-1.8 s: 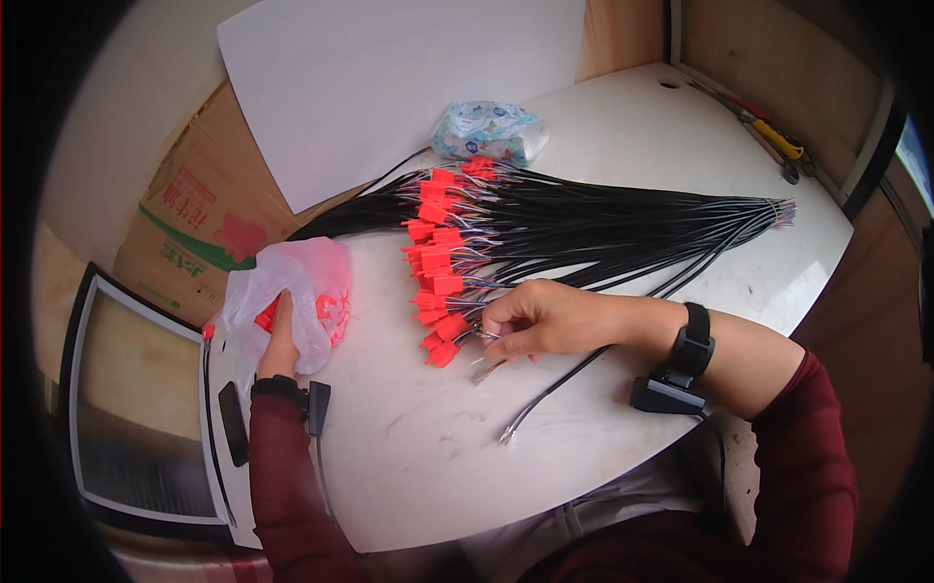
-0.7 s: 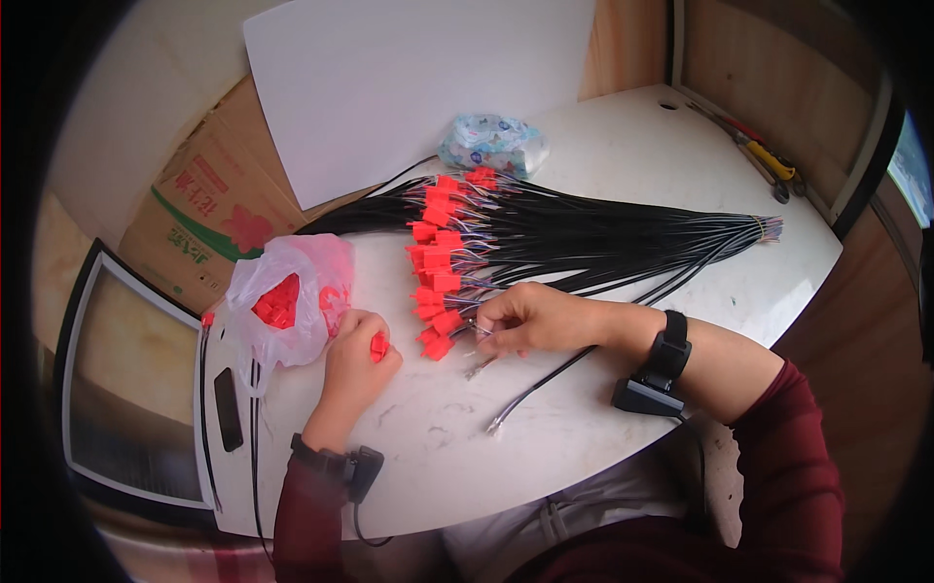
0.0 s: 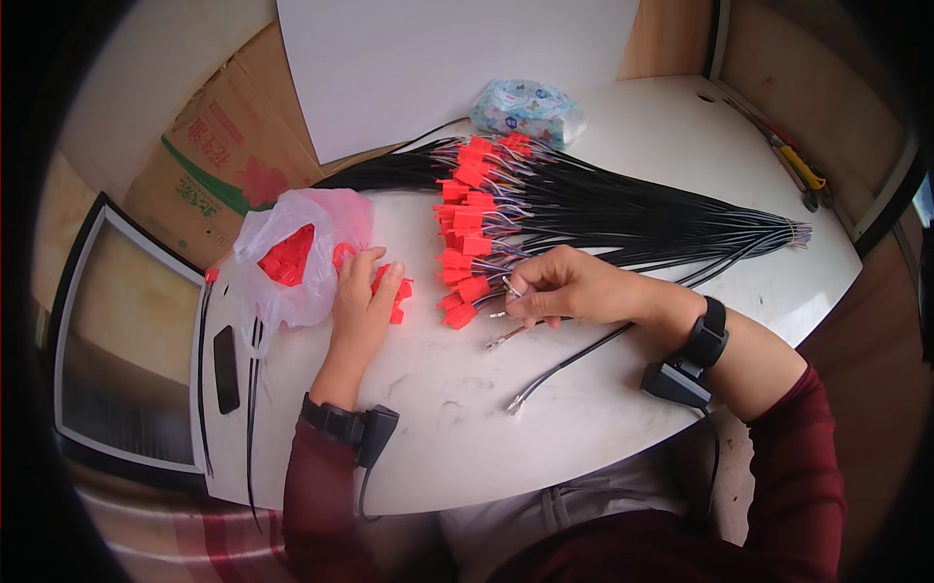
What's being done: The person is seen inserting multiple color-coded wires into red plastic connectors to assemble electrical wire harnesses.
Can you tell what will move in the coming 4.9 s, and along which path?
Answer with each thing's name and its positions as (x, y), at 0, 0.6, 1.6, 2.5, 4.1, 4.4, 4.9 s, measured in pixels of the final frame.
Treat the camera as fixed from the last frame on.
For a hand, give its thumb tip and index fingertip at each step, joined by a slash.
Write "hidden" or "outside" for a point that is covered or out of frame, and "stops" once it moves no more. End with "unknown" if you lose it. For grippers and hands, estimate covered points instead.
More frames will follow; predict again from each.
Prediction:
red plastic connector: (395, 315) (395, 315) (395, 315) (395, 315) (455, 346) (461, 342) (471, 340)
left hand: (399, 274)/(379, 255) (492, 326)/(485, 307) (486, 321)/(489, 317) (344, 315)/(341, 307) (455, 362)/(463, 328) (465, 356)/(459, 323) (474, 350)/(472, 326)
right hand: (509, 312)/(520, 322) (516, 306)/(521, 317) (508, 310)/(517, 326) (516, 315)/(528, 313) (517, 328)/(523, 317) stops

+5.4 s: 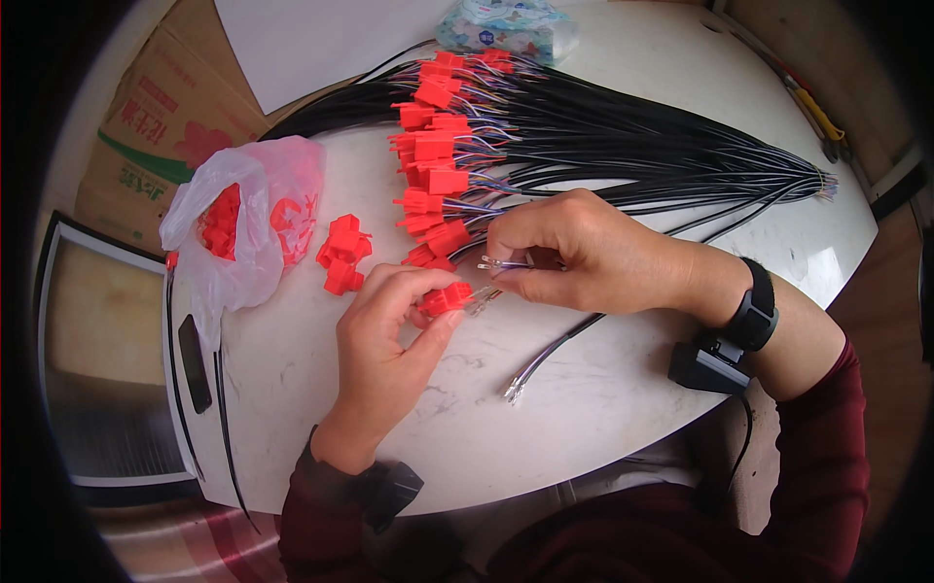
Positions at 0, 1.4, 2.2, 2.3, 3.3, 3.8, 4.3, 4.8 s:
red plastic connector: (447, 299) (458, 298) (460, 294) (460, 295) (466, 291) stops
black cable with purple and white wires: (506, 265) (511, 265) (513, 269) (513, 269) (492, 273) stops
left hand: (448, 317)/(448, 282) (462, 309)/(459, 273) (466, 304)/(462, 269) (466, 305)/(463, 271) (469, 302)/(459, 272) stops
right hand: (511, 284)/(503, 269) (514, 284)/(515, 268) (519, 290)/(529, 273) (518, 290)/(527, 274) (510, 284)/(504, 269) (511, 288)/(510, 277) (511, 285)/(512, 270) (509, 286)/(511, 281)

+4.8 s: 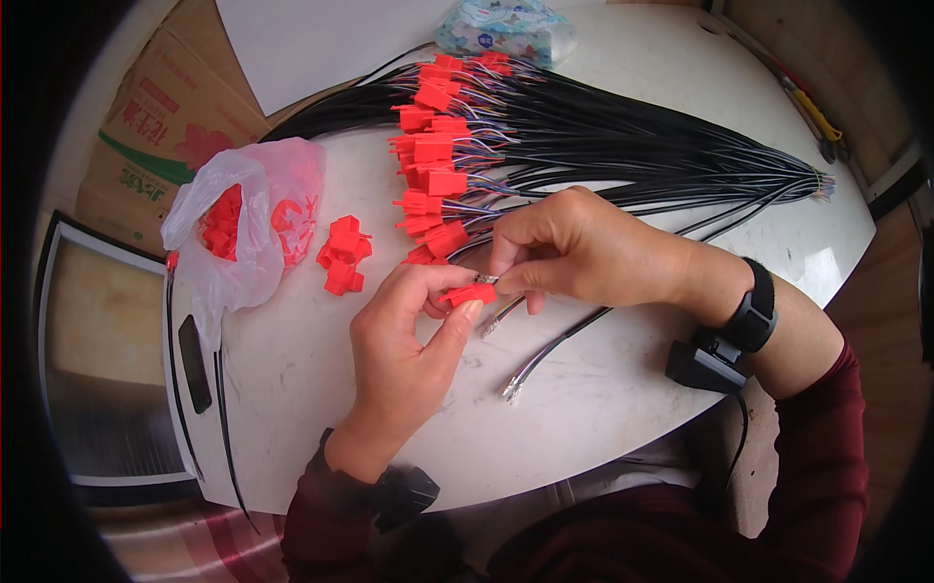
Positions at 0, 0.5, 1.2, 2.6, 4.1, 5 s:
black cable with purple and white wires: (492, 278) (506, 276) (504, 283) (492, 281) (515, 283) (503, 287)
right hand: (508, 286)/(510, 282) (509, 255)/(519, 262) (508, 279)/(514, 279) (502, 288)/(498, 278) (525, 268)/(529, 255) (523, 284)/(516, 272)

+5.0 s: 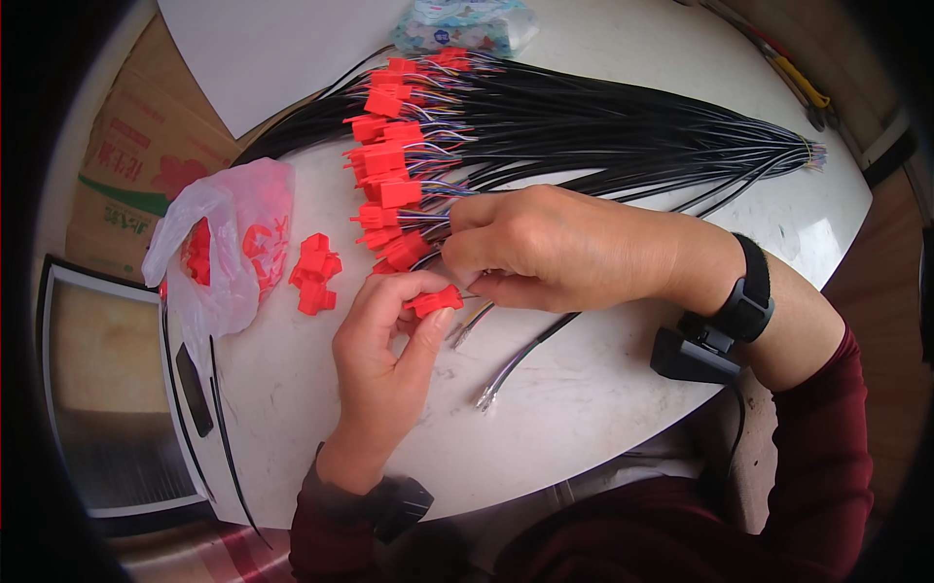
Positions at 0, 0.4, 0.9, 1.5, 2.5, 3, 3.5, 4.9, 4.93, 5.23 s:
right hand: (488, 290)/(480, 279) (483, 287)/(482, 277) (482, 287)/(477, 278) (484, 290)/(481, 278) (466, 262)/(456, 259) (480, 277)/(473, 268) (486, 286)/(489, 275) (495, 287)/(492, 280) (495, 287)/(492, 280) (495, 287)/(503, 282)

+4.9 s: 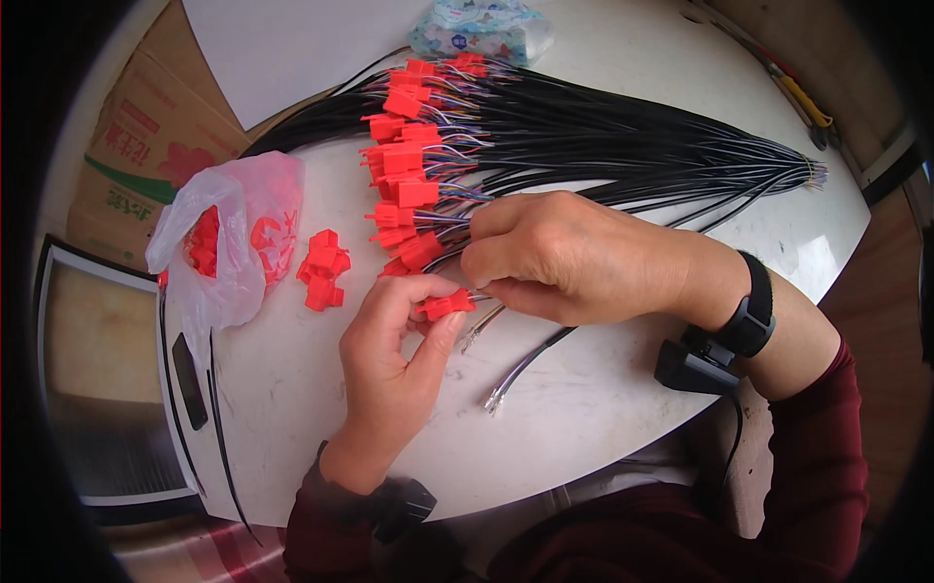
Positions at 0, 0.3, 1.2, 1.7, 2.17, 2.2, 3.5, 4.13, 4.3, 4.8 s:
red plastic connector: (447, 305) (446, 305) (449, 306) (445, 306) (445, 306) (445, 306) (435, 277) stops
black cable with purple and white wires: (480, 296) (484, 299) (485, 299) (486, 293) (484, 294) (484, 294) (474, 274) stops
black cable with multicolored wires: (489, 318) (489, 318) (489, 318) (489, 318) (489, 318) (489, 318) (489, 318) (489, 318) (485, 298) (488, 298)
left hand: (454, 311)/(448, 290) (452, 313)/(445, 291) (456, 317)/(448, 292) (453, 317)/(445, 284) (451, 316)/(445, 287) (452, 316)/(446, 287) (414, 304)/(381, 277) (452, 316)/(453, 297) (467, 323)/(459, 298) (468, 328)/(465, 298)
right hand: (507, 290)/(505, 282) (507, 290)/(515, 285) (501, 294)/(501, 286) (495, 286)/(490, 268) (490, 283)/(488, 276) (490, 283)/(489, 277) (477, 266)/(483, 261) stops

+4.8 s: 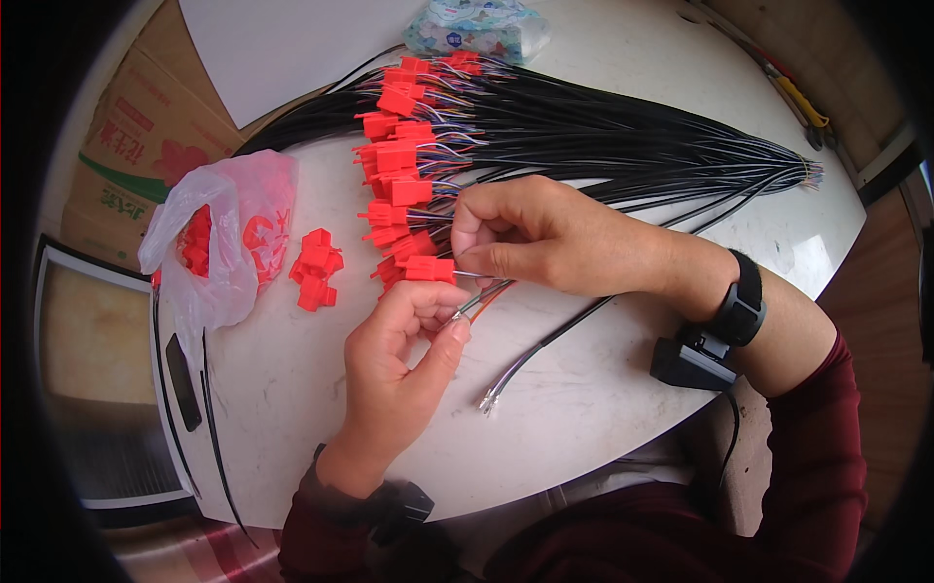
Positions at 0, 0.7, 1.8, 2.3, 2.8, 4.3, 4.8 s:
red plastic connector: (428, 270) (426, 273) (431, 257) (430, 268) (433, 300) (448, 330) (448, 325)
black cable with purple and white wires: (468, 273) (468, 278) (477, 269) (477, 269) (479, 289) (484, 306) (483, 296)
black cable with multicolored wires: (483, 297) (476, 302) (475, 296) (476, 304) (473, 308) (456, 282) (451, 278)
left hand: (462, 328)/(459, 297) (468, 320)/(466, 305) (447, 298)/(457, 284) (441, 295)/(459, 284) (450, 299)/(451, 283) (429, 295)/(427, 276) (428, 295)/(415, 276)
right hand: (475, 266)/(475, 262) (469, 269)/(474, 265) (476, 256)/(475, 258) (472, 257)/(472, 258) (468, 270)/(471, 267) (482, 287)/(466, 278) (476, 271)/(466, 255)

